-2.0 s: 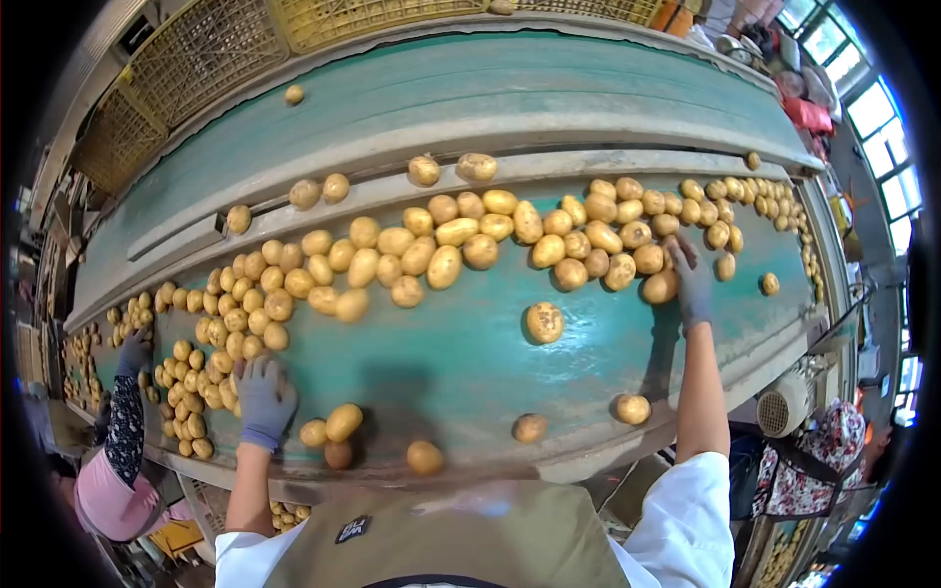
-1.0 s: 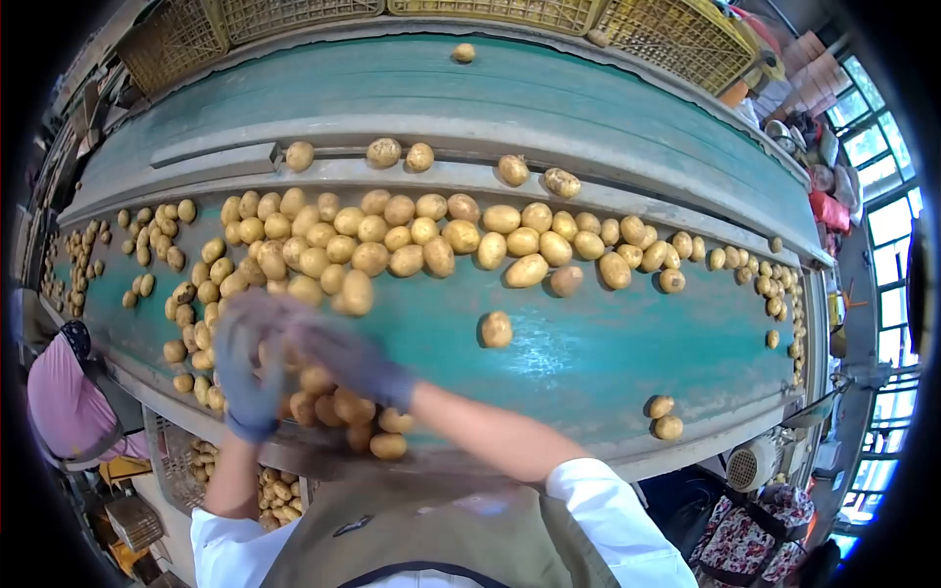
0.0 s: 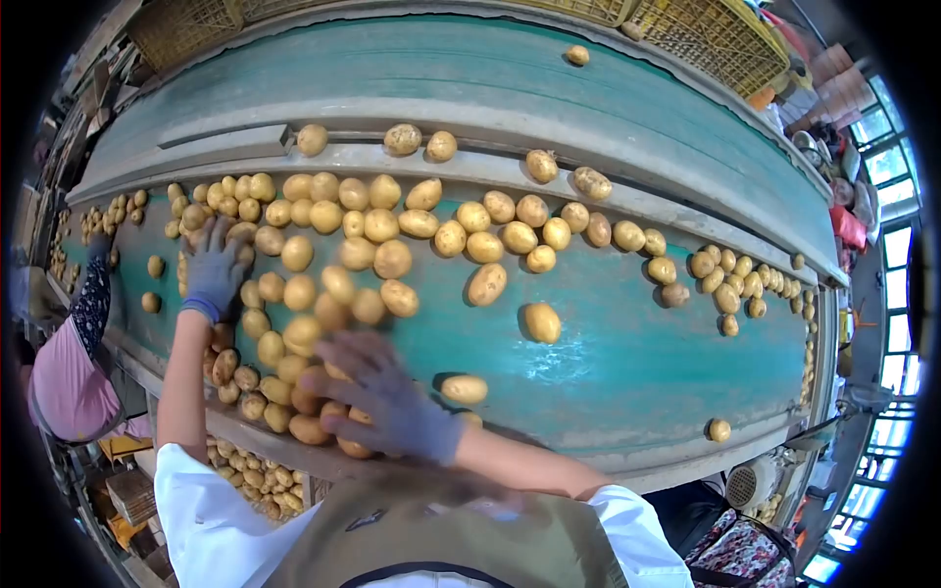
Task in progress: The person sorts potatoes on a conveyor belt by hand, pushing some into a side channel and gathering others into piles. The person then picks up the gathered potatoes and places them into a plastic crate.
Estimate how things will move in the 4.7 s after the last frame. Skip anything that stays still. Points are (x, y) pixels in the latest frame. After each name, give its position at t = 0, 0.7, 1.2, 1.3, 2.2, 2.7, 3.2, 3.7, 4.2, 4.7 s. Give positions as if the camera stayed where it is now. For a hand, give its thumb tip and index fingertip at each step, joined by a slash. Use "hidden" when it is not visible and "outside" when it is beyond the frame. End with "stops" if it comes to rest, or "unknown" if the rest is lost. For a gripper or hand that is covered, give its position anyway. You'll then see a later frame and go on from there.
handful of small potatoes: hidden (608, 291) (515, 247) (498, 269) (625, 522) hidden hidden hidden hidden hidden
left hand: (238, 262)/(237, 237) (470, 421)/(474, 399) (308, 322)/(304, 298) (273, 302)/(270, 279) (558, 341)/(587, 306) (375, 329)/(388, 307) (262, 288)/(252, 261) (503, 451)/(504, 438) (265, 315)/(264, 293) (328, 234)/(337, 201)
right hand: (334, 417)/(309, 378) (597, 291)/(598, 279) (507, 247)/(520, 237) (496, 269)/(509, 264) (656, 525)/(662, 518) (658, 246)/(662, 236) (590, 249)/(611, 251) (526, 399)/(552, 369) (598, 252)/(610, 246) (401, 313)/(415, 297)

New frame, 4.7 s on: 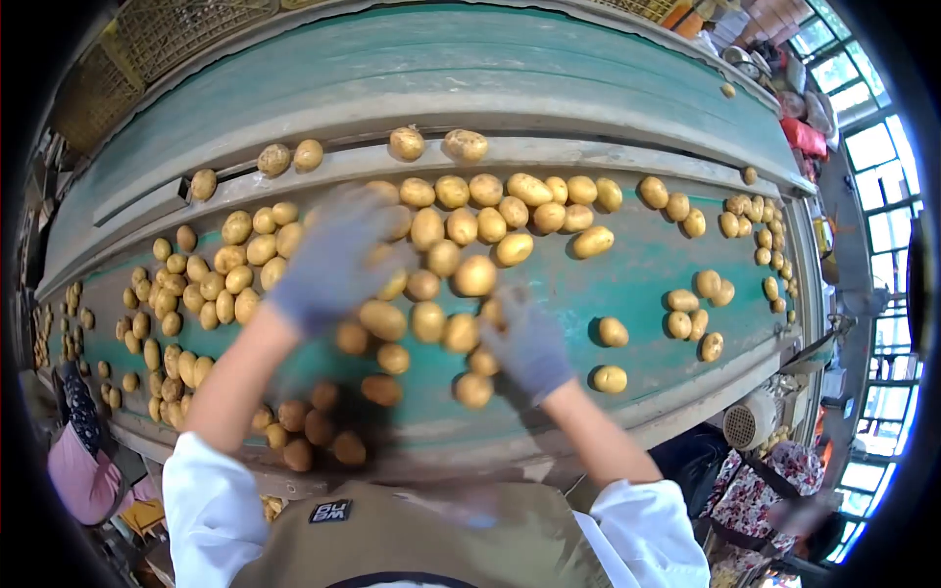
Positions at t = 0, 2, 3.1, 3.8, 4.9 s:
pile of potatoes: hidden hidden (327, 364) (255, 374) (281, 400)
left hand: (404, 259)/(402, 218) (200, 301)/(204, 282) (363, 305)/(381, 284) (263, 307)/(274, 295) (455, 261)/(463, 247)
right hand: (485, 323)/(495, 303) (492, 322)/(503, 300) (386, 317)/(394, 294) (268, 338)/(282, 307) (334, 353)/(358, 317)

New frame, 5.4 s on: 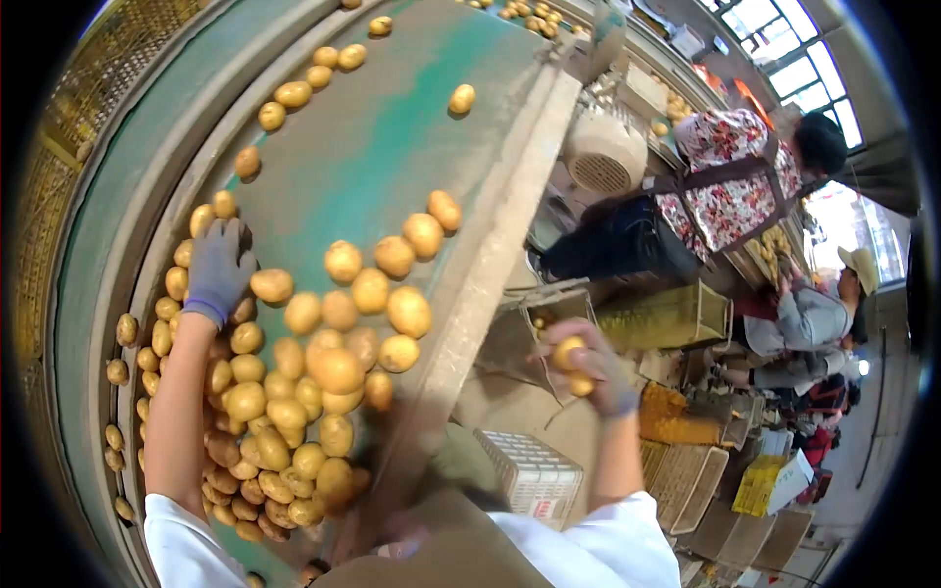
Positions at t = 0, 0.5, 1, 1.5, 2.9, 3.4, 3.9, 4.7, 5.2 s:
pile of potatoes: (287, 419) (287, 419) (278, 424) (257, 572) hidden hidden hidden hidden hidden
left hand: (244, 254)/(240, 236) (251, 249)/(250, 246) (225, 360)/(227, 359) (202, 563)/(200, 566) (261, 518)/(239, 496) unknown
right hand: (575, 355)/(554, 336) (371, 186)/(392, 160) (235, 340)/(250, 307) (214, 566)/(188, 528) (231, 478)/(221, 443) unknown

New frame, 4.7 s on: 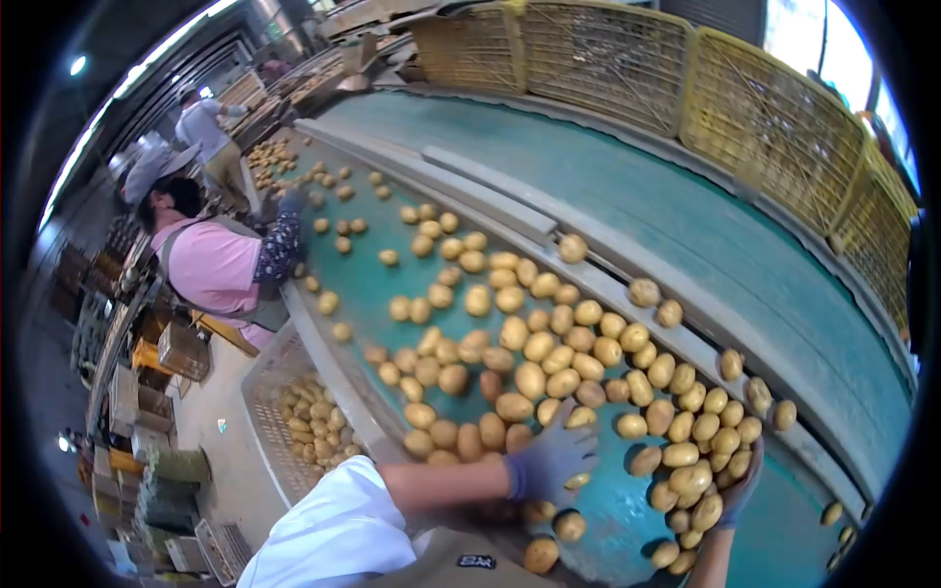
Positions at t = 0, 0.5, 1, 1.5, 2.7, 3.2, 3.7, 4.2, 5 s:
pile of potatoes: hidden hidden hidden hidden (755, 490) (606, 476) (446, 371) hidden hidden
left hand: (578, 489)/(586, 463) (453, 359)/(449, 336) (406, 309)/(418, 287) (532, 534)/(554, 529) (771, 457)/(779, 440) (645, 449)/(680, 433) (497, 316)/(517, 311) (500, 375)/(523, 357) (550, 480)/(573, 472)
right hand: (755, 453)/(755, 425) (526, 362)/(557, 340) (503, 408)/(509, 379) (664, 580)/(681, 570) (800, 486)/(799, 464) (663, 472)/(665, 453) (484, 359)/(509, 344) (732, 438)/(742, 419) (616, 531)/(652, 510)

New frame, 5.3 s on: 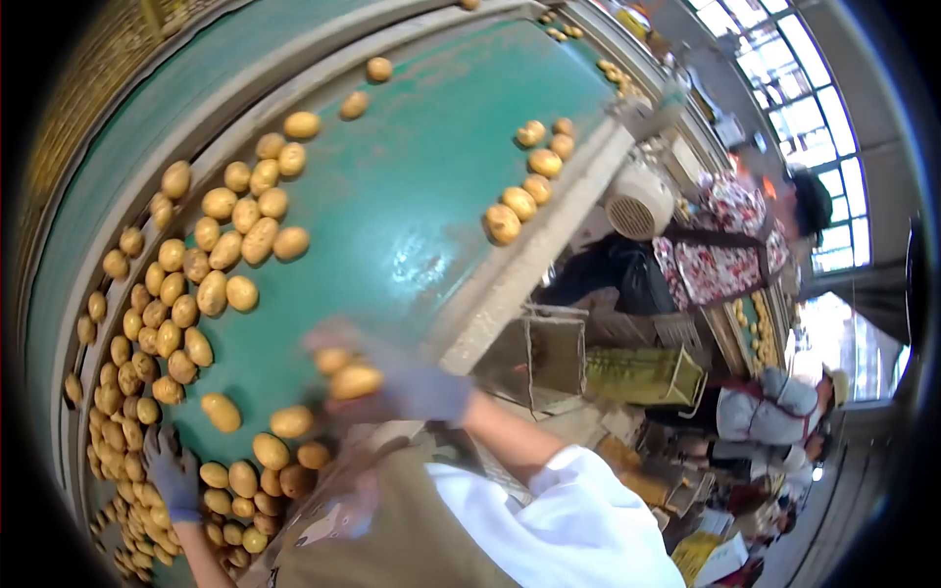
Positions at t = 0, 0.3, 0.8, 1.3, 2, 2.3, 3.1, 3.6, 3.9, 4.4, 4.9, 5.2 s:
pair of small potatoes: (347, 373) (578, 376) hidden hidden hidden hidden hidden hidden hidden hidden hidden hidden
handful of blemished potatoes: hidden hidden hidden hidden hidden hidden (186, 293) (183, 442) (315, 450) (283, 479) (280, 481) (559, 446)
left hand: (181, 454)/(162, 428) (156, 485)/(135, 461) (201, 299)/(187, 251) (193, 438)/(182, 404) (140, 526)/(122, 501) (123, 539)/(101, 516) (220, 493)/(206, 485) (156, 509)/(143, 500) (139, 514)/(121, 499) (318, 374)/(299, 340) (205, 467)/(183, 459) (179, 498)/(162, 487)
right hand: (355, 405)/(335, 342) (562, 390)/(573, 352) (315, 267)/(341, 214) (202, 474)/(189, 407) (163, 542)/(128, 499) (141, 555)/(120, 540) (191, 311)/(170, 272) (190, 467)/(171, 421) (295, 462)/(271, 414) (307, 488)/(284, 463) (278, 495)/(248, 469) (548, 446)/(563, 395)

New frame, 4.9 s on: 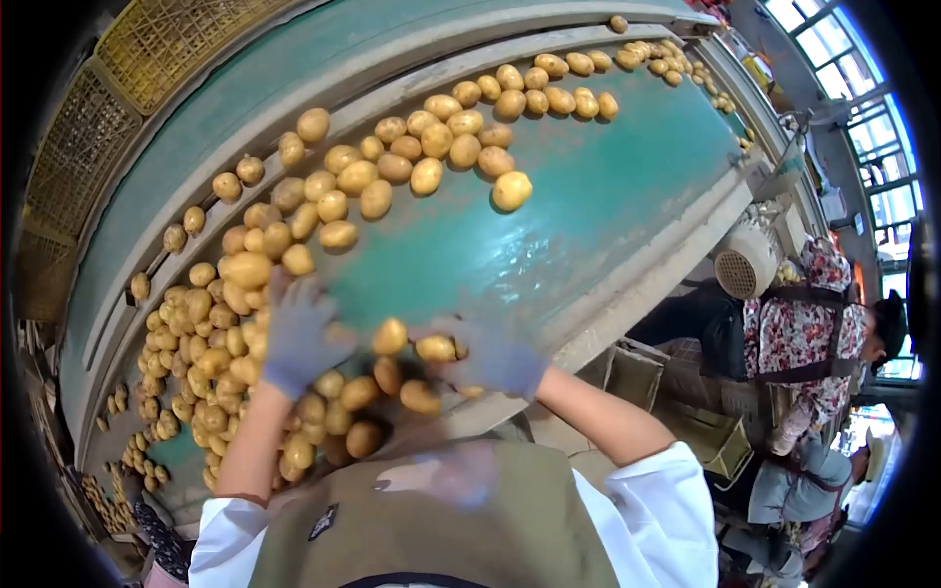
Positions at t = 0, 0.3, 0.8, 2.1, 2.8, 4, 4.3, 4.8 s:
handful of blemished potatoes: (444, 357) (675, 389) hidden hidden hidden hidden hidden hidden
left hand: (353, 335)/(333, 320) (284, 371)/(270, 354) (214, 422)/(211, 415) (347, 367)/(342, 350) (213, 334)/(203, 323) (232, 392)/(230, 365) (166, 424)/(156, 404) (352, 348)/(339, 309)
right hand: (434, 371)/(416, 339) (669, 384)/(684, 347) (562, 274)/(580, 200) (419, 163)/(435, 130) (652, 383)/(652, 384) (237, 367)/(230, 324) (194, 434)/(181, 425) (483, 129)/(495, 119)

